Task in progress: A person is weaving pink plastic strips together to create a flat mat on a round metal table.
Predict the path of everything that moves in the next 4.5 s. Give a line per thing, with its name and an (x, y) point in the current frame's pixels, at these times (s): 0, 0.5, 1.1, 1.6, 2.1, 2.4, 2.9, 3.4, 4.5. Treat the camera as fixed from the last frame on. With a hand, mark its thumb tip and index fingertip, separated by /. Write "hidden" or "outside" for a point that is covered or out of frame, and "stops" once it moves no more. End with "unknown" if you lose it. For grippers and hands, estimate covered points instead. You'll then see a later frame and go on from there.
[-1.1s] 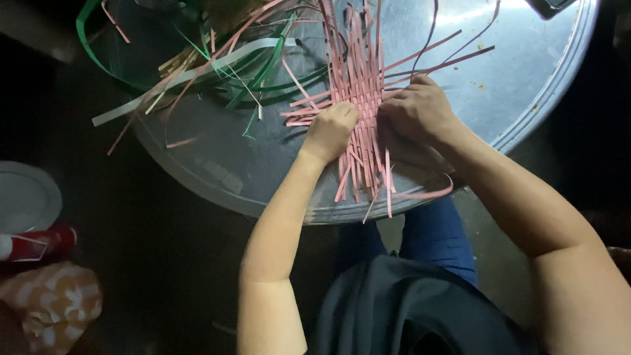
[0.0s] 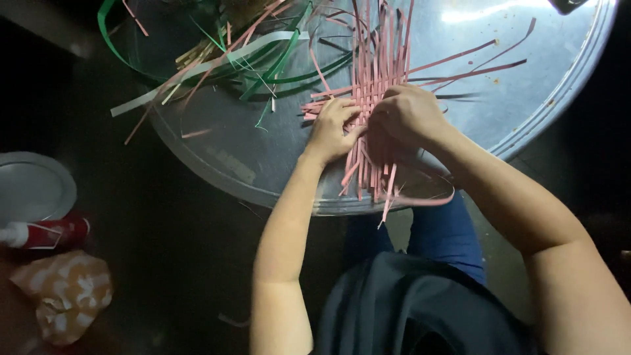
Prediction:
pink woven strip mat: (373, 106) (374, 102) (373, 104) (377, 106) (384, 112) (399, 111) (404, 118) (362, 135) (361, 145)
left hand: (367, 128)/(360, 112) (362, 125)/(361, 114) (364, 127)/(364, 110) (370, 125)/(367, 112) (370, 126)/(359, 108) (344, 134)/(342, 122) (435, 250)/(423, 241) (328, 165)/(325, 152) (341, 157)/(338, 143)
right hand: (376, 117)/(378, 116) (376, 122)/(378, 118) (385, 109)/(381, 106) (402, 111)/(400, 105) (410, 117)/(415, 114) (418, 137)/(420, 130) (448, 132)/(460, 103) (375, 230)/(375, 200) (389, 200)/(401, 174)

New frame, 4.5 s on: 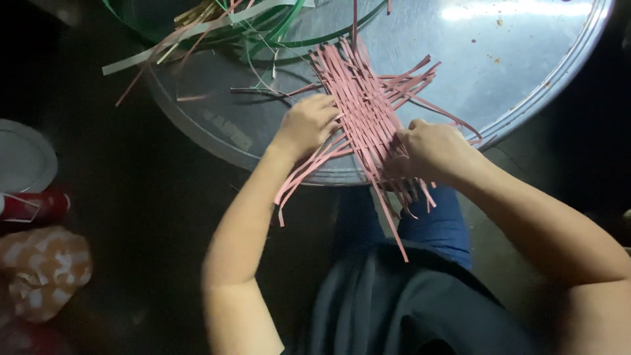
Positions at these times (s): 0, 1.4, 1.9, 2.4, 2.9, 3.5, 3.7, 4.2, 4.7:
left hand: (341, 126)/(339, 112) (365, 111)/(365, 112) (368, 114)/(369, 113) (370, 116)/(368, 117) (372, 118)/(370, 118) (338, 109)/(341, 98) (336, 109)/(342, 98) (358, 123)/(358, 110) (364, 117)/(366, 106)
right hand: (389, 167)/(401, 143) (376, 113)/(373, 104) (388, 100)/(392, 98) (380, 104)/(388, 98) (380, 101)/(380, 99) (374, 111)/(368, 108) (371, 109)/(369, 110) (366, 108)/(370, 111) (379, 89)/(383, 89)

